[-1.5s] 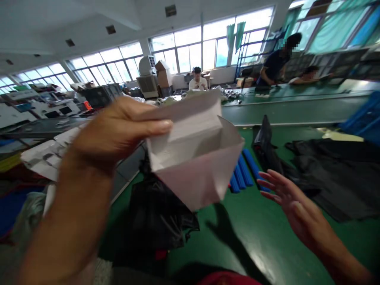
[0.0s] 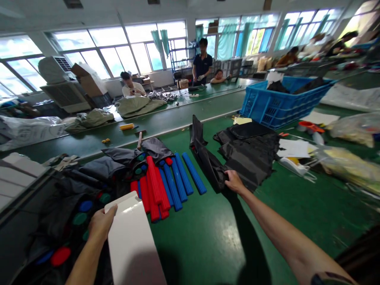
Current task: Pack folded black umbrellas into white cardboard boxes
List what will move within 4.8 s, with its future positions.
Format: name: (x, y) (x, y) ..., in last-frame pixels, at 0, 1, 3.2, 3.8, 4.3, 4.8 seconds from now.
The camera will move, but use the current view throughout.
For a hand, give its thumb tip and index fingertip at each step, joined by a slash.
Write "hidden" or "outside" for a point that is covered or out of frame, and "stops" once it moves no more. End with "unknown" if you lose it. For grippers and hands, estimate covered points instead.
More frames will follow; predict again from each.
white cardboard box: (134, 245) (138, 240) (149, 263) outside outside outside
black drawstring bag of colored sticks: (211, 165) (252, 230) (236, 221) (244, 221) (255, 223) (258, 229)
left hand: (119, 206)/(110, 208) (217, 182)/(212, 185) (166, 244)/(133, 248) outside outside/(201, 274) outside/(208, 269)
right hand: (227, 181)/(223, 171) (291, 241)/(280, 240) (235, 204)/(237, 189) (225, 207)/(233, 206) (238, 209)/(248, 212) (244, 213)/(252, 214)

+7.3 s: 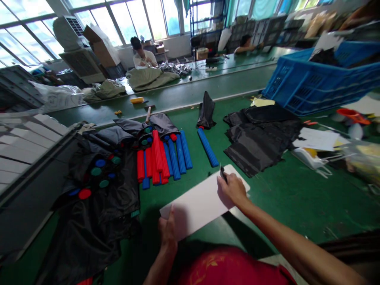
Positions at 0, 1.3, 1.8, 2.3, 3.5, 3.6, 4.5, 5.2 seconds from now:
white cardboard box: (203, 202) (213, 182) (211, 185) (210, 188) (211, 185) stops
black drawstring bag of colored sticks: hidden (214, 169) hidden hidden (208, 162) stops
left hand: (172, 205)/(172, 210) (176, 147)/(183, 151) unknown
right hand: (219, 176)/(221, 174) (222, 172)/(230, 154) unknown

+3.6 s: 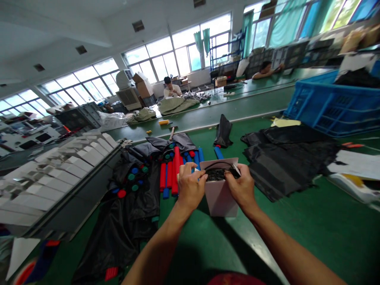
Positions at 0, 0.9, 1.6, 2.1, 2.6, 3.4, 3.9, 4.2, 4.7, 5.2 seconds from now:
white cardboard box: (221, 192) (221, 191) (221, 190) (220, 189) (220, 188) (219, 184) (220, 184) stops
black drawstring bag of colored sticks: (218, 173) (219, 173) (219, 172) (218, 175) (220, 172) (218, 170) (217, 169) (219, 167) (221, 164) hidden
left hand: (205, 173)/(206, 172) (204, 173)/(205, 179) (205, 175)/(205, 175) (209, 187)/(203, 181) (198, 170)/(204, 166) (205, 168)/(208, 164) (220, 173)/(204, 158) (210, 164)/(201, 155) (225, 170)/(222, 165) (221, 168)/(223, 164)
right hand: (228, 171)/(232, 167) (227, 170)/(232, 167) (227, 171)/(232, 167) (226, 171)/(230, 167) (241, 165)/(231, 164) (226, 166)/(223, 160) (229, 159)/(224, 159) (229, 156)/(225, 162) (228, 154)/(226, 163) (227, 157)/(225, 160)

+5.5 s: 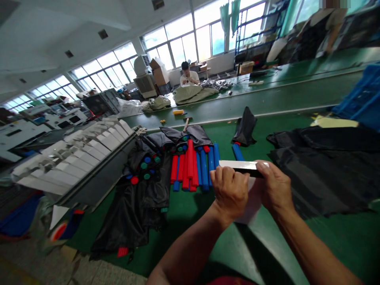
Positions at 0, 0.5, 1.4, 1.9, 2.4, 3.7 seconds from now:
white cardboard box: (247, 194) (243, 193) (243, 192) (244, 193) (247, 188) (231, 181)
left hand: (247, 174)/(241, 181) (232, 167)/(233, 161) (230, 173)/(236, 167) (233, 180)/(237, 173) (233, 179)/(236, 174) (226, 176)/(221, 168)
right hand: (258, 163)/(255, 164) (257, 165)/(253, 166) (259, 173)/(256, 165) (259, 177)/(257, 174) (257, 178)/(257, 175) (237, 180)/(228, 167)

